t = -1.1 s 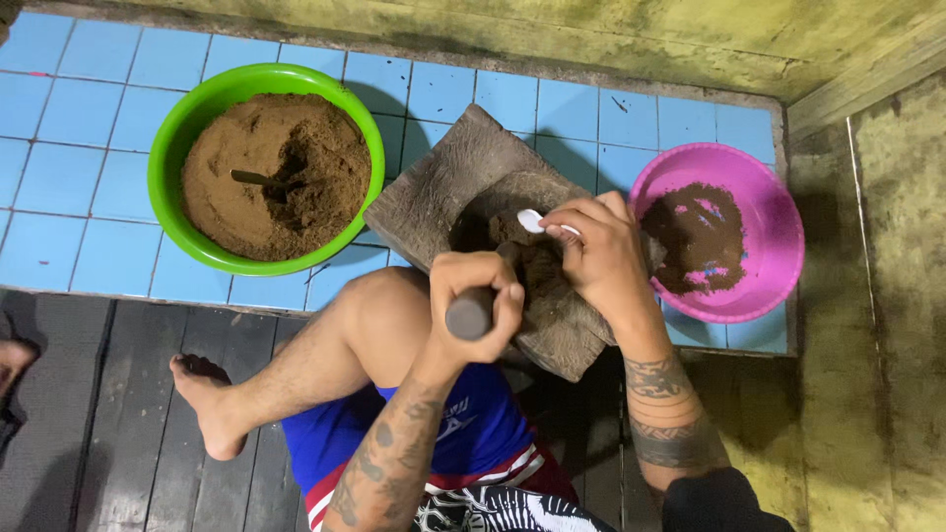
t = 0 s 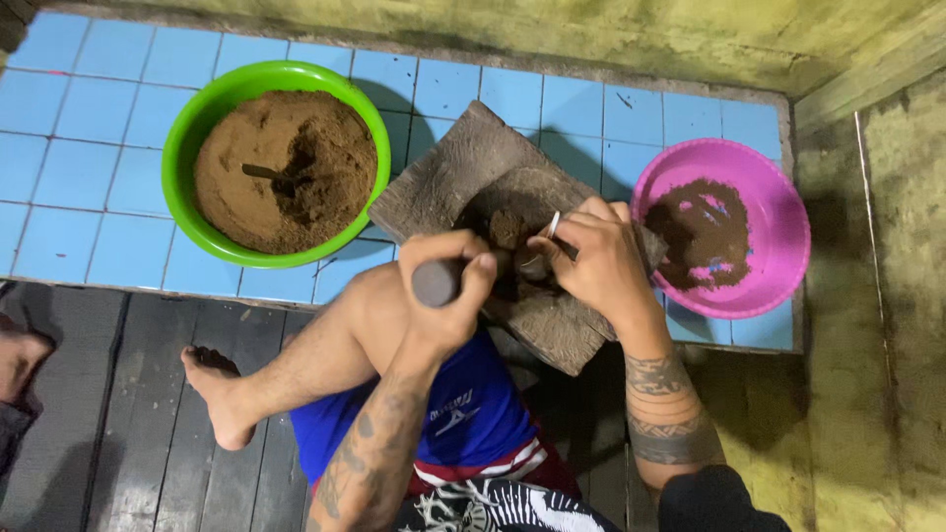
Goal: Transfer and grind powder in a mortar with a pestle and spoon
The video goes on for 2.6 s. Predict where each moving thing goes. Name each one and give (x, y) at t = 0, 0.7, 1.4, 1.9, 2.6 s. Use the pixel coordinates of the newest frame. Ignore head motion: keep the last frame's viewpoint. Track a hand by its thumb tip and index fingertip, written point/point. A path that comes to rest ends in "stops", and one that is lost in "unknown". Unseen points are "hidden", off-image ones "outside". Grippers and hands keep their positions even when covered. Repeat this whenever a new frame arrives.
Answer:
dark wooden pestle: (458, 275) (490, 303) (476, 290) (480, 288) (481, 328)
small white plastic spoon: (553, 226) (545, 228) (543, 222) (531, 235) (542, 231)
left hand: (488, 257)/(480, 285) (532, 300)/(507, 338) (506, 277)/(490, 306) (511, 278)/(493, 306) (524, 352)/(499, 386)
right hand: (534, 240)/(546, 244) (549, 224)/(542, 232) (549, 229)/(541, 229) (561, 256)/(537, 241) (547, 231)/(542, 237)

